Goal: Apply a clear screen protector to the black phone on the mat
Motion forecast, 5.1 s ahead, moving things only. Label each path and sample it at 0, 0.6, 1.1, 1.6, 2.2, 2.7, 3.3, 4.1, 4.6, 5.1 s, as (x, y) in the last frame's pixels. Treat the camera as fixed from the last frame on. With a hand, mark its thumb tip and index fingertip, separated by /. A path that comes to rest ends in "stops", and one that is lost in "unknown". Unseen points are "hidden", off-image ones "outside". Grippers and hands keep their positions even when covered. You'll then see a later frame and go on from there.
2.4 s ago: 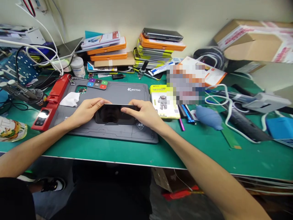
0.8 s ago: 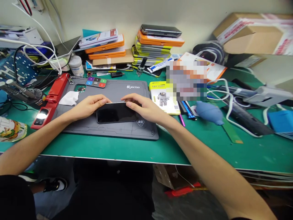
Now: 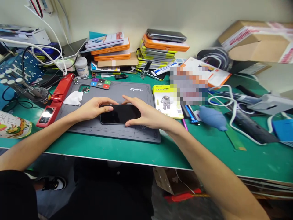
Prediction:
left hand: (116, 109)/(118, 105) (116, 108)/(119, 105) (116, 107)/(119, 104) (116, 108)/(118, 105) (116, 105)/(118, 105) (116, 108)/(118, 104) (116, 100)/(119, 100) (100, 87)/(99, 86) (108, 100)/(110, 98) (108, 106)/(108, 105)
right hand: (124, 125)/(119, 97) (131, 120)/(124, 105) (134, 117)/(122, 104) (127, 121)/(121, 105) (129, 122)/(121, 104) (128, 115)/(120, 105) (129, 106)/(120, 103) (144, 89)/(136, 95) (128, 112)/(126, 106) (132, 126)/(123, 108)

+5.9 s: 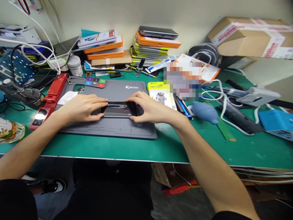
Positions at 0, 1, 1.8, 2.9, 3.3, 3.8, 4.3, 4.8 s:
clear screen protector: (117, 109) (118, 108) (118, 109) (118, 109) (118, 107) (119, 101) (119, 108) (118, 108)
right hand: (130, 119)/(123, 103) (130, 118)/(122, 102) (129, 119)/(122, 103) (128, 118)/(121, 102) (128, 118)/(122, 102) (131, 114)/(125, 97) (129, 118)/(123, 102) (128, 119)/(123, 102)

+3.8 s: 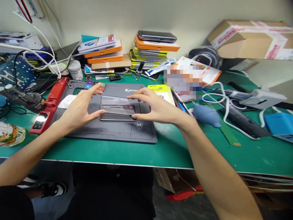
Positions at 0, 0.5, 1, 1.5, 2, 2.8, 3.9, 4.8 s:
clear screen protector: (119, 105) (118, 112) stops
left hand: (105, 113)/(103, 87) (107, 122)/(105, 103) (105, 122)/(104, 106) stops
right hand: (130, 118)/(124, 100) (128, 122)/(123, 106) stops

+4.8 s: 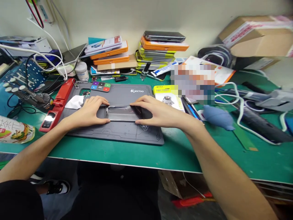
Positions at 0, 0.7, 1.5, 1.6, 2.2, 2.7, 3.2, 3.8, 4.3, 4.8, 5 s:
left hand: (110, 121)/(108, 106) (111, 123)/(107, 107) (110, 124)/(106, 108) stops

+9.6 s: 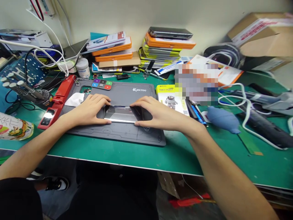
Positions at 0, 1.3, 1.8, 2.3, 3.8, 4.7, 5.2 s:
left hand: (112, 123)/(109, 108) (112, 123)/(111, 104) (111, 121)/(112, 103) (112, 106)/(113, 106) stops
right hand: (133, 124)/(128, 108) (140, 124)/(129, 104) (140, 122)/(129, 102) (132, 114)/(123, 100) (126, 118)/(121, 116) (144, 104)/(154, 116) (131, 110)/(127, 103)

